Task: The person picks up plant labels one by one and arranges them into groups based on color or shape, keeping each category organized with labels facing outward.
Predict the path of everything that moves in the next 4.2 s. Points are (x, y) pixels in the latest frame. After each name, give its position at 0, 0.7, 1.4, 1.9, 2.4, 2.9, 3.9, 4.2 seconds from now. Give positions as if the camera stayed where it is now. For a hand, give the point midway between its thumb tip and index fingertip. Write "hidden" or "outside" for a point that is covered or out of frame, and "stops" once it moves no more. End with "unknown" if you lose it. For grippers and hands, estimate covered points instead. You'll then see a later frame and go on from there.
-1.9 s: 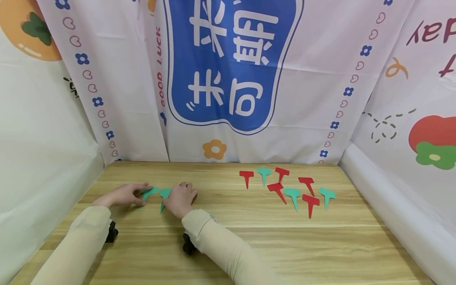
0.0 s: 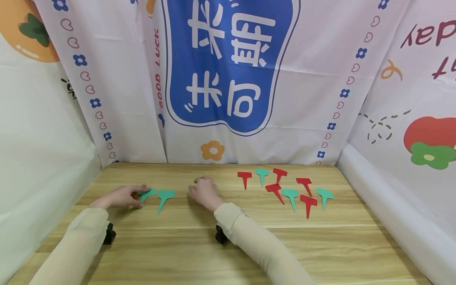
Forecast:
right hand: (187, 184) (206, 179) (223, 176) (235, 175) (245, 174) (252, 177) (257, 176) (259, 176)

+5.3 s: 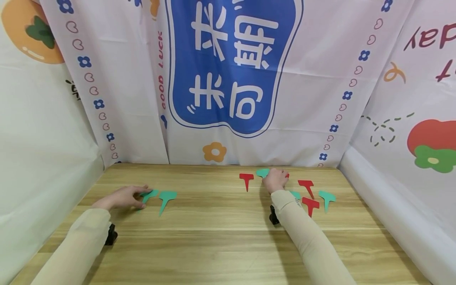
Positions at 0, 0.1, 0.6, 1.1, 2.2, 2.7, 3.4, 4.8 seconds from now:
teal T-shaped plant label: (263, 173) (263, 173) (263, 172) (262, 171) (263, 171) (262, 170) (258, 172) (241, 174)
right hand: (262, 177) (262, 177) (261, 177) (261, 177) (259, 177) (259, 176) (254, 179) (236, 183)

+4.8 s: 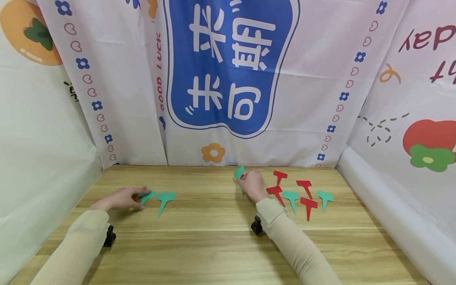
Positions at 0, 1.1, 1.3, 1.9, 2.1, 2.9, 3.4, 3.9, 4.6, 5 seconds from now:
teal T-shaped plant label: (239, 174) (221, 180) (218, 183) (212, 186) (209, 187) (202, 191) (196, 192) (192, 194) (189, 196) (187, 196)
right hand: (234, 183) (218, 189) (216, 191) (210, 193) (207, 195) (200, 198) (194, 200) (191, 198) (187, 199) (185, 200)

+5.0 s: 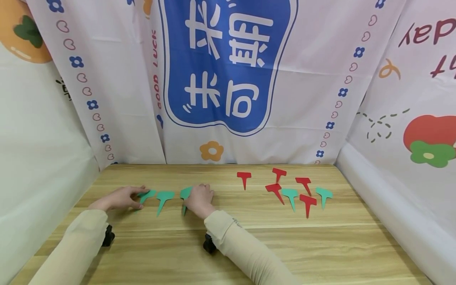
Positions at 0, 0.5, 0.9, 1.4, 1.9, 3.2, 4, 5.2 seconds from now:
right hand: (183, 199) (181, 200) (180, 201) (180, 203) (181, 201) (205, 186) (222, 183) (252, 183)

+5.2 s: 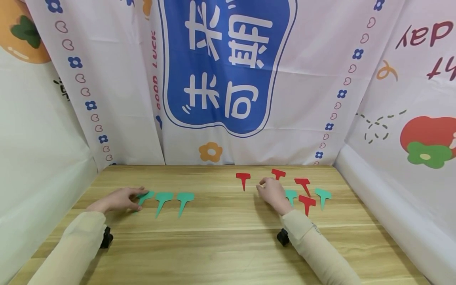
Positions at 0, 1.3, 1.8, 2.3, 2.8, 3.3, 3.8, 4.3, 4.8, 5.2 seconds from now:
right hand: (252, 185) (280, 189) (286, 198) (285, 202) stops

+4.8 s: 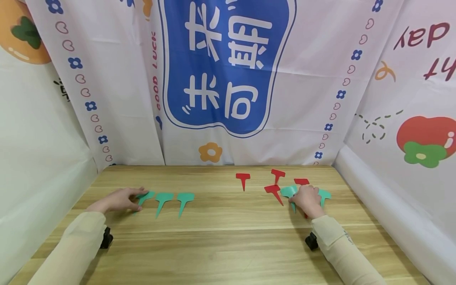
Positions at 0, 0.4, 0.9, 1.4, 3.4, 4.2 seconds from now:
teal T-shaped plant label: (289, 193) (289, 192) (292, 191) (291, 191) (269, 189) (251, 187)
right hand: (287, 202) (287, 201) (289, 200) (288, 201) (263, 196) (246, 194)

